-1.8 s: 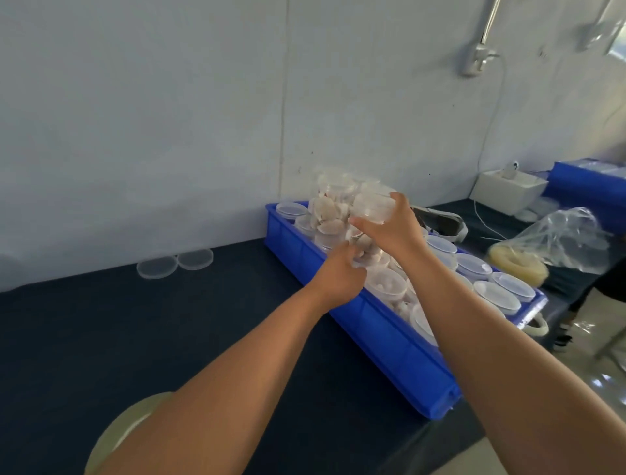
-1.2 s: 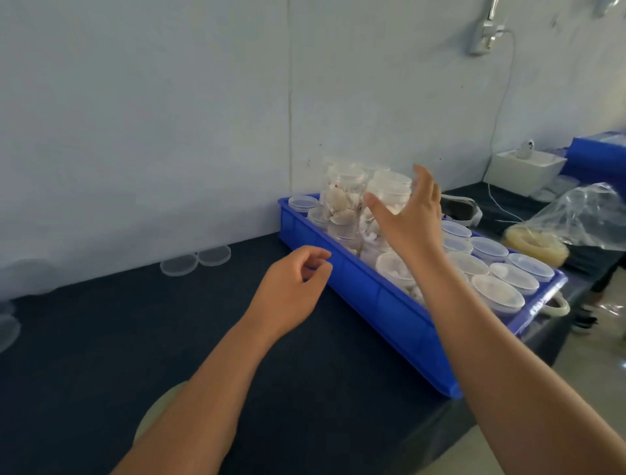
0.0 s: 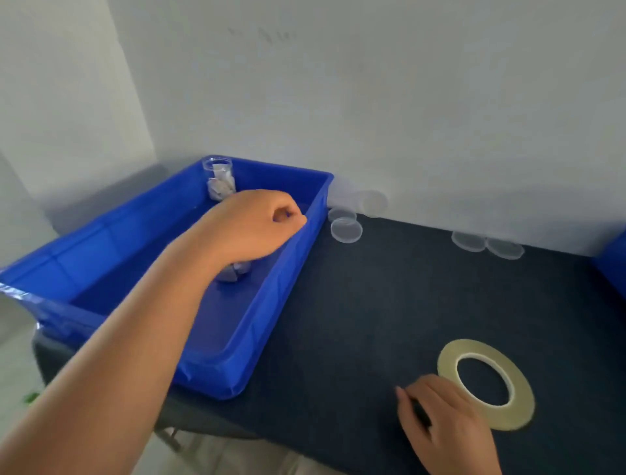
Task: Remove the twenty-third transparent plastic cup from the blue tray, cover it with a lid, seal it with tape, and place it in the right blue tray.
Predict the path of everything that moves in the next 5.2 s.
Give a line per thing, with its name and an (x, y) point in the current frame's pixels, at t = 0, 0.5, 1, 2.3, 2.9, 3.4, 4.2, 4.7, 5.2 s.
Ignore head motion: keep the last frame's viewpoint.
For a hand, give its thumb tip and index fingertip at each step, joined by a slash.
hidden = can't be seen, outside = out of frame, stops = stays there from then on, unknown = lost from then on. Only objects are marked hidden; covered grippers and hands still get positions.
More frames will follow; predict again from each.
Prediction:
clear plastic cup with white packets: (231, 267) (231, 252) (308, 216) (415, 359) (418, 361) (424, 365) (430, 378) (430, 384) hidden
round translucent plastic lid: (346, 230) (346, 230) (346, 230) (358, 235) (343, 291) (362, 291) (425, 344) (436, 366) (438, 361)
left hand: (304, 215)/(301, 224) (265, 239)/(240, 233) (338, 224)/(330, 159) (362, 244)/(356, 226) (367, 308)/(335, 280) (390, 292)/(371, 264) (477, 379)/(467, 318) (487, 426)/(471, 382) (482, 393)/(480, 343)
right hand: (402, 387)/(407, 402) (401, 383)/(407, 400) (402, 384)/(406, 394) (379, 402)/(436, 326) (384, 397)/(439, 327) (386, 397)/(452, 332) (388, 388)/(428, 334) (397, 397)/(426, 353) (397, 392)/(416, 348)

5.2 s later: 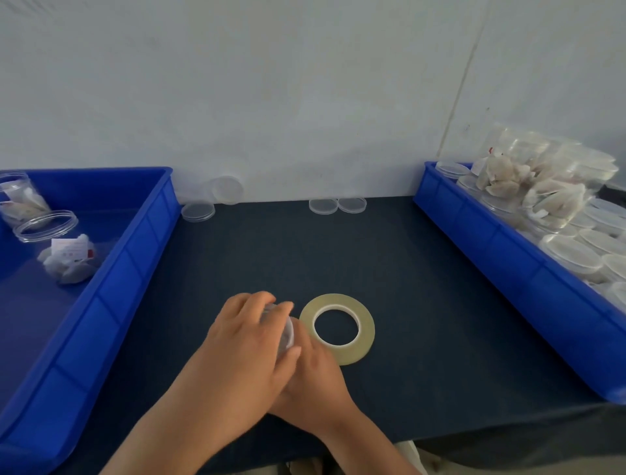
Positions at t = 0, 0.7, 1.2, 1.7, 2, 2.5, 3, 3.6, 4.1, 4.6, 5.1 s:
clear plastic cup with white packets: hidden hidden (267, 353) (277, 351) (283, 350) (280, 355) (252, 344) (245, 326) stops
round translucent plastic lid: (274, 329) (273, 332) (265, 333) (280, 335) (279, 330) (277, 337) (249, 310) (243, 308) stops
yellowish tape roll: (336, 328) (336, 328) (336, 328) (336, 328) (336, 328) (336, 328) (336, 326) (323, 331) (331, 343) (316, 359) (308, 359)
left hand: (305, 345)/(306, 299) (313, 340)/(295, 296) (287, 371)/(273, 278) (306, 339)/(295, 320) (318, 338)/(298, 302) (309, 351)/(297, 318) (274, 331)/(275, 297) (312, 350)/(305, 317) (304, 361)/(299, 369) (313, 387)/(300, 353) (278, 364)/(283, 352)
right hand: (245, 374)/(261, 323) (250, 367)/(261, 331) (243, 381)/(270, 321) (248, 377)/(266, 329) (248, 363)/(268, 312) (245, 381)/(269, 322) (314, 360)/(321, 334) (327, 358)/(324, 358) (317, 373)/(330, 366) (311, 381)/(312, 320) (297, 374)/(284, 366)

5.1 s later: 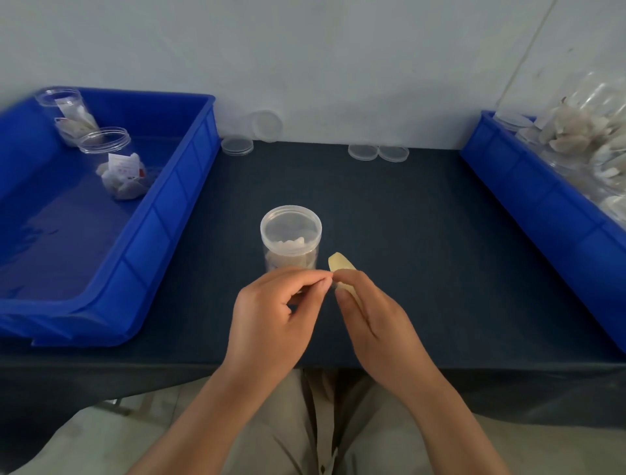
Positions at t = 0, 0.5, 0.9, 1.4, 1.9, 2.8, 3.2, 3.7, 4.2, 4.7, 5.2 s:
clear plastic cup with white packets: (291, 245) (298, 249) (301, 260) (300, 260) (295, 267) (297, 278) (295, 278) (294, 277) (292, 281) (282, 270) (285, 278)
round translucent plastic lid: (291, 228) (301, 221) (308, 228) (305, 227) (299, 229) (305, 239) (302, 239) (306, 239) (307, 243) (289, 233) (295, 240)
yellowish tape roll: (349, 279) (353, 261) (353, 258) (349, 258) (355, 260) (353, 257) (345, 263) (363, 262) (349, 263) (337, 271) (339, 258)
left hand: (322, 279)/(327, 270) (316, 246)/(288, 211) (333, 250)/(296, 204) (319, 244)/(284, 206) (305, 236)/(292, 213) (282, 235)/(294, 234) (324, 243)/(286, 217) (296, 223)/(306, 230) (281, 225)/(290, 225) (301, 223)/(291, 230) (278, 217)/(305, 241)
right hand: (340, 290)/(326, 283) (336, 253)/(333, 264) (335, 248)/(327, 259) (329, 245)/(325, 259) (330, 251)/(322, 252) (335, 247)/(330, 232) (327, 254)/(329, 239) (352, 258)/(340, 233) (332, 256)/(326, 236) (323, 268)/(323, 236) (317, 252)/(307, 226)

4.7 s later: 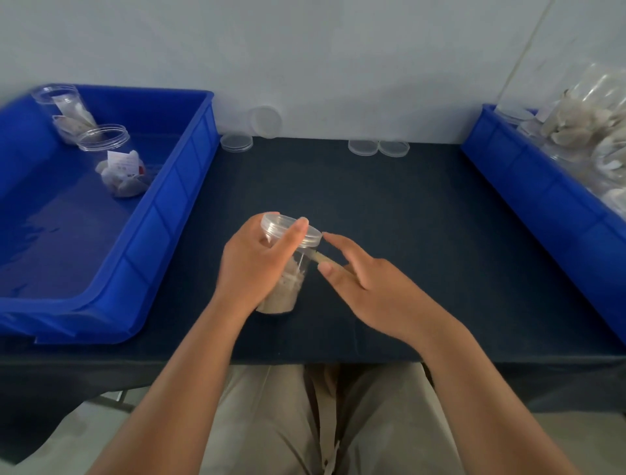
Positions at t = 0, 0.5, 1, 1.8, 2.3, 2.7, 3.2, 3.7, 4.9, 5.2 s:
clear plastic cup with white packets: (284, 266) (287, 274) (293, 275) (289, 277) (294, 273) (295, 272) (294, 287) (254, 300) (311, 296) (312, 295)
round translucent plastic lid: (291, 229) (296, 236) (299, 238) (299, 241) (303, 239) (305, 236) (304, 247) (256, 251) (312, 248) (314, 244)
yellowish tape roll: (338, 266) (341, 255) (342, 264) (350, 255) (353, 268) (355, 268) (351, 259) (452, 212) (381, 268) (381, 268)
left hand: (302, 219)/(292, 226) (279, 213)/(306, 237) (330, 238)/(285, 211) (283, 215)/(304, 235) (335, 251)/(291, 209) (315, 230)/(301, 209) (325, 266)/(306, 230) (264, 286)/(259, 234) (312, 237)/(305, 220) (307, 231)/(308, 217)
right hand: (325, 264)/(324, 231) (318, 248)/(308, 222) (319, 254)/(315, 232) (326, 250)/(316, 225) (326, 257)/(326, 233) (333, 270)/(338, 251) (337, 266)/(342, 286) (424, 229)/(424, 244) (335, 251)/(329, 218) (345, 246)/(332, 216)

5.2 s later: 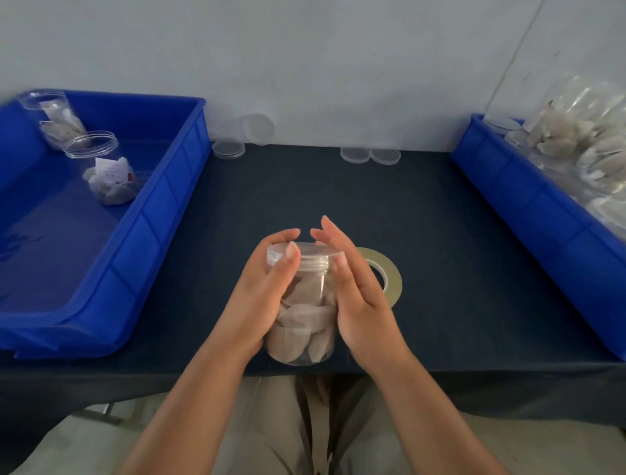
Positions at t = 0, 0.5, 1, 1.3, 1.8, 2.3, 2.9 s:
clear plastic cup with white packets: (302, 306) (310, 297) (310, 293) (321, 286) (547, 192) outside outside
round translucent plastic lid: (304, 255) (306, 251) (308, 248) (321, 252) (578, 156) outside outside
left hand: (297, 242)/(298, 227) (297, 247)/(302, 231) (282, 241)/(288, 217) (275, 232)/(294, 214) (371, 212)/(386, 246) outside/(625, 186) outside/(600, 178)
right hand: (335, 257)/(323, 225) (341, 245)/(332, 216) (333, 252)/(330, 223) (294, 293)/(315, 229) (538, 183)/(582, 122) outside outside

